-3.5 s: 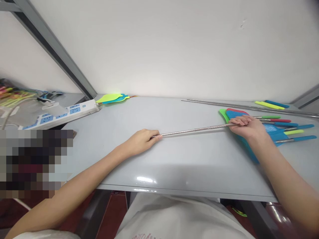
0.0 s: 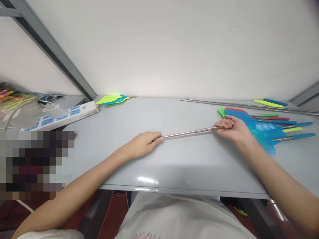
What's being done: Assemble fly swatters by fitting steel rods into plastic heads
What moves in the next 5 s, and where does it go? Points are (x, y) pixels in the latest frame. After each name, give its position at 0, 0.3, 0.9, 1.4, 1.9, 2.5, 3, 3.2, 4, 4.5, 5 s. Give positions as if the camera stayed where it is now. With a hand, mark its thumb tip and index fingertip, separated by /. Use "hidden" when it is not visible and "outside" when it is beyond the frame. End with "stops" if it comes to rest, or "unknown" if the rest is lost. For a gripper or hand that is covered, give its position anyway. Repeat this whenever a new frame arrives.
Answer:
right hand: (225, 118)/(233, 125) (224, 118)/(233, 125) (230, 117)/(239, 122) (231, 116)/(240, 122) (230, 117)/(239, 123) (229, 118)/(238, 123) (228, 117)/(237, 123) stops

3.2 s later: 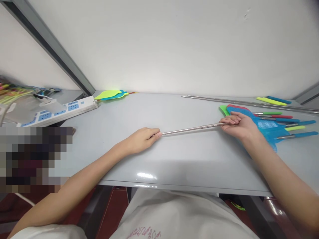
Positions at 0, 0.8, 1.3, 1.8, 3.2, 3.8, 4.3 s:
left hand: (162, 134)/(154, 142) (162, 134)/(153, 142) (162, 134)/(153, 141) (162, 135)/(153, 142) (162, 135)/(153, 142) (165, 138)/(159, 144) (165, 139)/(160, 145)

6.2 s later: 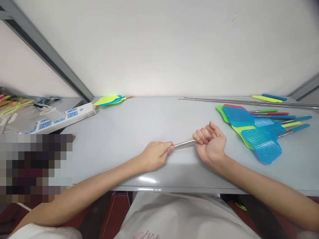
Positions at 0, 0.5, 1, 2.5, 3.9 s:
right hand: (212, 122)/(214, 137) (206, 123)/(210, 136) (207, 122)/(210, 135) (216, 119)/(222, 128) (213, 122)/(219, 129)

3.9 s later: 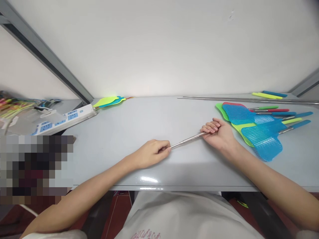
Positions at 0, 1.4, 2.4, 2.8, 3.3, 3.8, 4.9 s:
left hand: (170, 149)/(163, 155) (167, 151)/(162, 156) (167, 150)/(163, 155) (171, 148)/(164, 155) (170, 146)/(161, 154) (174, 151)/(166, 156) (172, 142)/(165, 150)

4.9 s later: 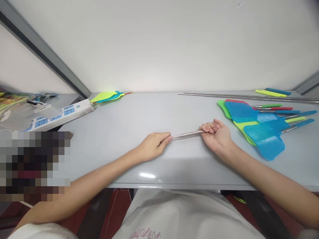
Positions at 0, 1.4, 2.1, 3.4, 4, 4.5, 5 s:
left hand: (172, 139)/(166, 147) (175, 142)/(167, 150) (177, 148)/(169, 152) (176, 147)/(168, 153) (176, 148)/(169, 153) stops
right hand: (213, 121)/(218, 130) (208, 120)/(214, 128) (208, 120)/(214, 127) (208, 120)/(214, 127) stops

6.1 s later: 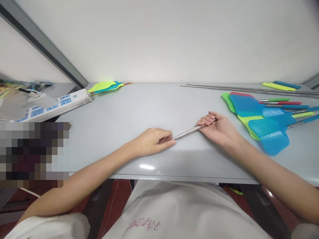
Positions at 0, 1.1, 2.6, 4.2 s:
telescopic steel rod: (191, 131) (184, 118) (179, 122) (182, 120)
left hand: (176, 142)/(168, 146) (160, 123)/(158, 128) (164, 127)/(160, 135) (109, 94)/(102, 86)
right hand: (209, 114)/(215, 119) (203, 112)/(199, 114) (199, 113)/(195, 116) (199, 113)/(194, 116)

